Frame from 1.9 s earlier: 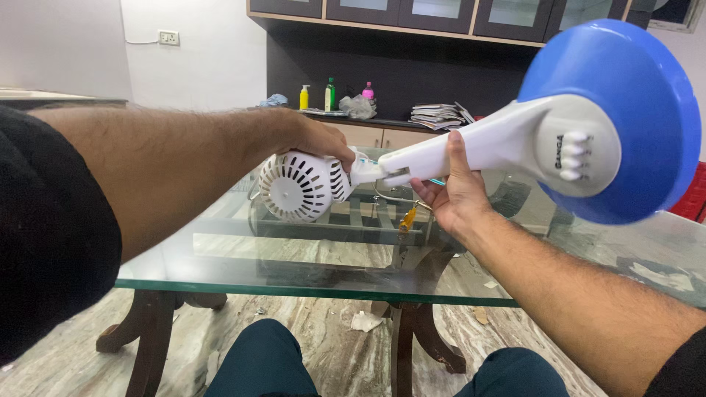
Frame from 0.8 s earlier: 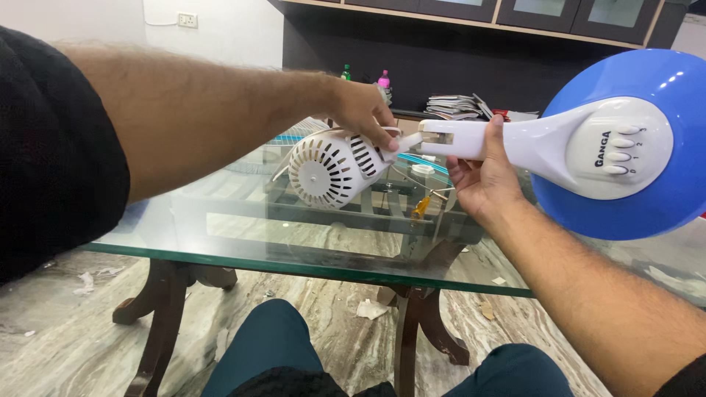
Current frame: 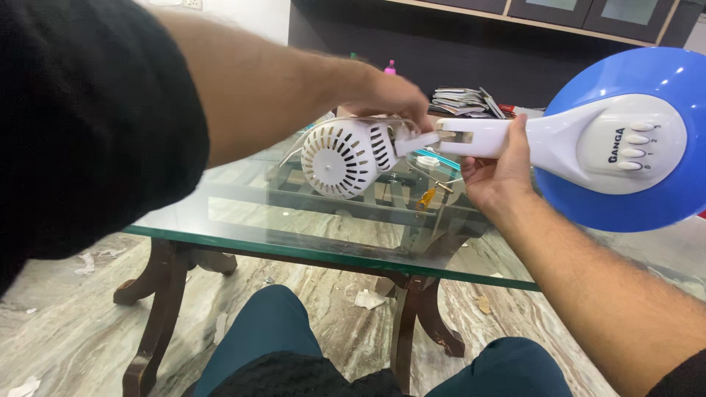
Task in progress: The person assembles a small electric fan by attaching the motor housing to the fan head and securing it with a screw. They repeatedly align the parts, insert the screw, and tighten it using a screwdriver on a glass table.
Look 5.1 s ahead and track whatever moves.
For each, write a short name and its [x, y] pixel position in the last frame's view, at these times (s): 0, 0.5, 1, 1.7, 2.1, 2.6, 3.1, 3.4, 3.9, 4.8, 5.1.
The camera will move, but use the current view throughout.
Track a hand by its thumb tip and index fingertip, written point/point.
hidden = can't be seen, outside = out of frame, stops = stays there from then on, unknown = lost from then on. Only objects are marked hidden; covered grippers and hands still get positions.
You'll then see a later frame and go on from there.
white fan stand with round blue base: [593, 141] [593, 141] [602, 130] [621, 99] [609, 109] [607, 120] [597, 135] [602, 127] [607, 127] [608, 121] [598, 114]
left hand: [420, 118]/[402, 123] [407, 120]/[384, 121] [389, 116]/[361, 114] [390, 117]/[378, 143] [397, 157]/[389, 138] [387, 157]/[398, 139] [391, 150]/[407, 130] [394, 153]/[405, 134] [398, 159]/[400, 140] stops
right hand: [528, 114]/[486, 127] [519, 111]/[481, 127] [506, 108]/[490, 120] [504, 101]/[498, 116] [495, 104]/[493, 114] [501, 107]/[489, 117] [513, 107]/[487, 125] [508, 107]/[488, 121] [508, 107]/[499, 120] [501, 110]/[486, 121] [481, 111]/[470, 120]

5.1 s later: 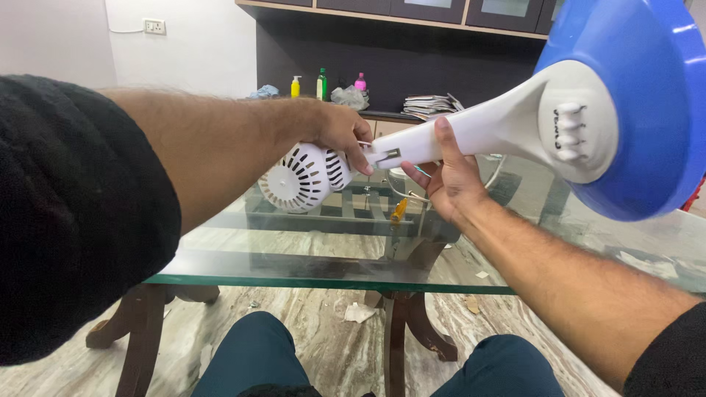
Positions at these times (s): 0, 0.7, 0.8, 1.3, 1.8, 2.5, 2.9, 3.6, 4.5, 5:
white fan stand with round blue base: [546, 119] [535, 139] [527, 152] [523, 154] [514, 149] [518, 158] [526, 153] [534, 144] [530, 145] [532, 159]
left hand: [365, 175]/[367, 154] [365, 179]/[365, 159] [364, 183]/[364, 158] [355, 181]/[357, 162] [356, 182]/[354, 164] [333, 125]/[313, 117] [325, 133]/[321, 156] [352, 182]/[353, 169] [356, 182]/[357, 169] [358, 181]/[354, 169]
right hand: [440, 124]/[434, 131] [440, 132]/[414, 147] [437, 129]/[404, 154] [418, 162]/[418, 154] [411, 211]/[409, 206] [399, 166]/[413, 156] [398, 162]/[417, 153] [399, 162]/[418, 152] [394, 163]/[416, 153] [392, 169]/[413, 159]

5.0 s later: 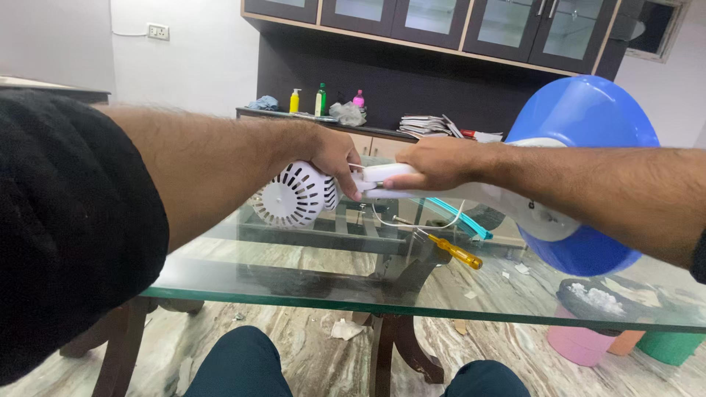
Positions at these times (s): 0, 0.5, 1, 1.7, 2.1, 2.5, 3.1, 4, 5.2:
white fan stand with round blue base: [525, 184] [521, 179] [514, 176] stops
yellow-handled screwdriver: [451, 249] [451, 249] hidden hidden hidden hidden [451, 234] hidden hidden
left hand: [356, 197]/[352, 184] [357, 200]/[354, 182] [357, 197]/[352, 179] [356, 197]/[352, 180] [352, 198]/[352, 176] [357, 196]/[352, 175] [353, 198]/[350, 177] [361, 181]/[359, 168] [347, 199]/[359, 170]
right hand: [390, 187]/[410, 178] [384, 165]/[396, 155] [404, 203]/[410, 207] [369, 211]/[379, 224] [384, 178]/[382, 210] [406, 164]/[390, 198] [464, 245]/[473, 241] [447, 146]/[427, 162] [452, 149]/[431, 166]

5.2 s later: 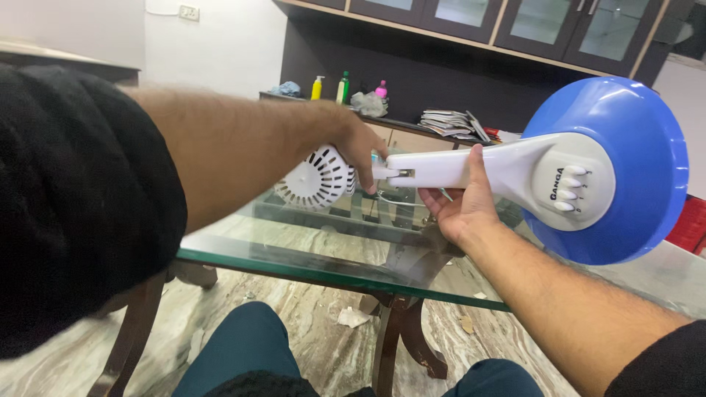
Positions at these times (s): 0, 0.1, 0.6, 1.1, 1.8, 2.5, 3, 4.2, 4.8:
right hand: [478, 147]/[453, 164] [477, 145]/[451, 163] [478, 146]/[451, 164] [477, 146]/[453, 167] [472, 149]/[450, 164] [468, 146]/[436, 167] stops

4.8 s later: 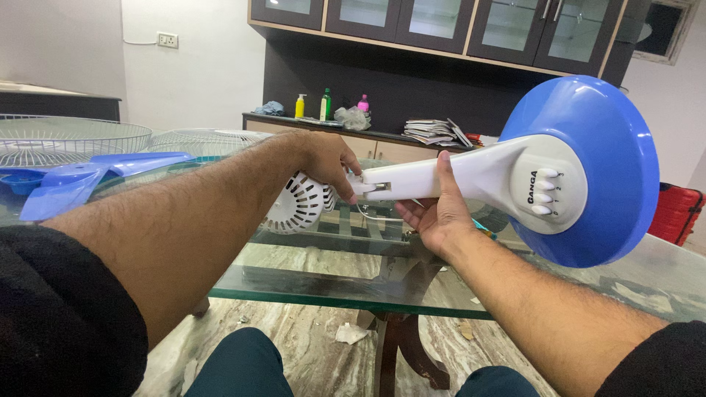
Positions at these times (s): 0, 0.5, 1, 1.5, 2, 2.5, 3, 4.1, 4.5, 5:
right hand: [446, 154]/[420, 174] [445, 155]/[420, 175] [446, 155]/[421, 178] [447, 155]/[421, 178] [449, 155]/[421, 175] [449, 155]/[421, 175] [450, 154]/[421, 176] [445, 154]/[408, 183] stops

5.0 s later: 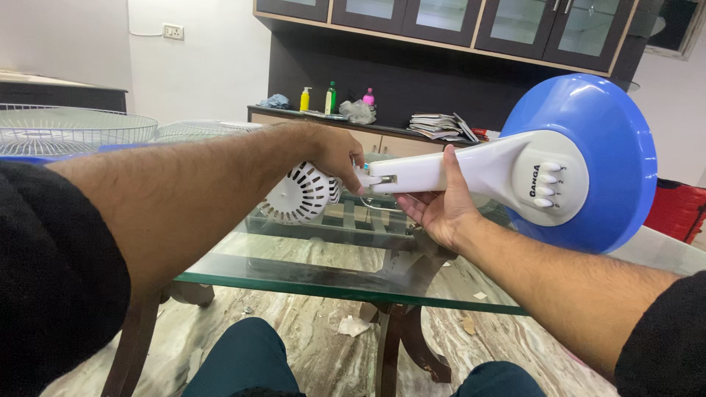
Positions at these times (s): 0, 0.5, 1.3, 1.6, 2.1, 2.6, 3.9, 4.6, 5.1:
white fan stand with round blue base: [521, 173] [521, 168] [519, 173] [518, 171] [525, 164] [522, 173] [544, 169] [537, 163] [528, 159]
left hand: [356, 194]/[355, 166] [355, 196]/[362, 170] [349, 197]/[359, 168] [355, 193]/[360, 165] [354, 194]/[359, 165] [360, 194]/[368, 167] [362, 193]/[372, 168] [362, 192]/[365, 173] [362, 194]/[365, 176]
right hand: [451, 146]/[413, 175] [441, 149]/[412, 171] [404, 163]/[413, 147] [392, 180]/[404, 164] [389, 176]/[403, 167] [399, 178]/[415, 172] [400, 174]/[414, 170] [391, 175]/[406, 170] [384, 173]/[397, 168]

